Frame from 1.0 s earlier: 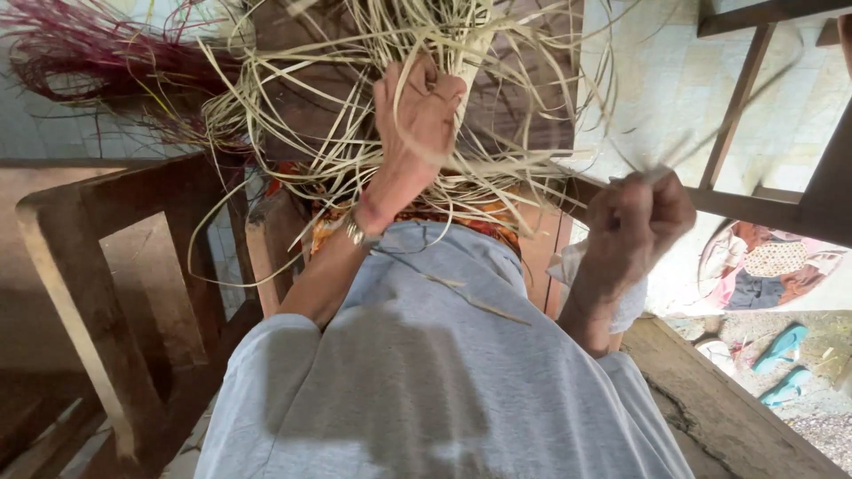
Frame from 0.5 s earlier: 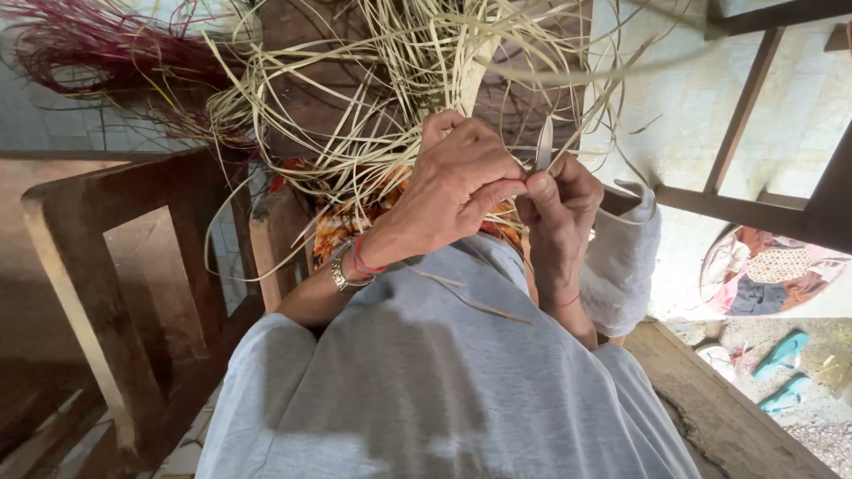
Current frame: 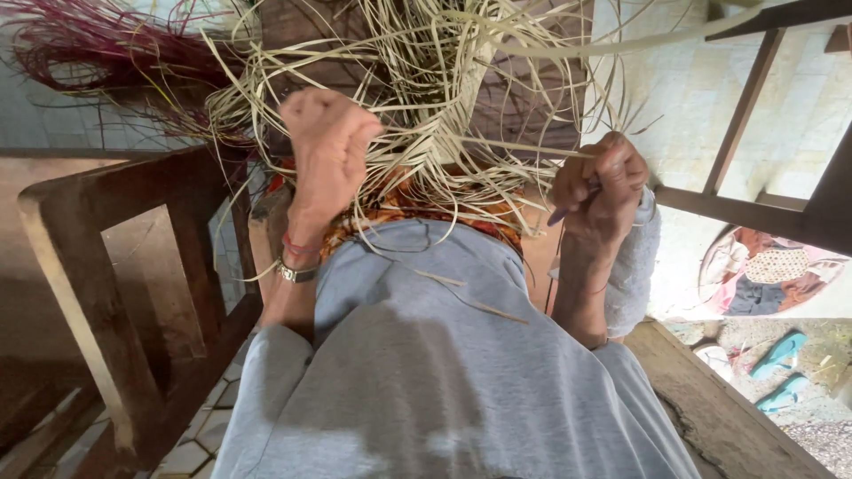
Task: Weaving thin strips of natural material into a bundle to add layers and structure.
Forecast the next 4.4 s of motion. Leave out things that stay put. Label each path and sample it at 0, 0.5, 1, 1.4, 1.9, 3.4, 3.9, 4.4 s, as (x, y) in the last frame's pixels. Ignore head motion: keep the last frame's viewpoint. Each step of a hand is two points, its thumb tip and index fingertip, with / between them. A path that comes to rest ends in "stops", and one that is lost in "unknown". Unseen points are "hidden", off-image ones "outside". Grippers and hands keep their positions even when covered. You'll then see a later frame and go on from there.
small metal knife: (548, 137) (547, 125) (499, 183) (471, 217) hidden hidden hidden hidden
partly woven bundle of pale strips: (450, 101) (450, 101) (450, 101) (450, 101) (453, 98) (437, 96) (426, 87) (429, 92)
single pale plant strip: (490, 142) (520, 161) hidden hidden hidden hidden hidden hidden
left hand: (379, 120)/(376, 132) (508, 166)/(500, 171) (293, 76)/(277, 65) (436, 85)/(411, 66) (447, 94)/(425, 107) (425, 123)/(422, 123) (411, 123)/(416, 120) (418, 126)/(424, 128)
right hand: (611, 147)/(593, 180) (544, 150)/(532, 180) (590, 213)/(581, 205) (486, 232)/(492, 244) (441, 218)/(453, 226) (458, 137)/(452, 118) (438, 122)/(431, 106) (431, 148)/(431, 136)

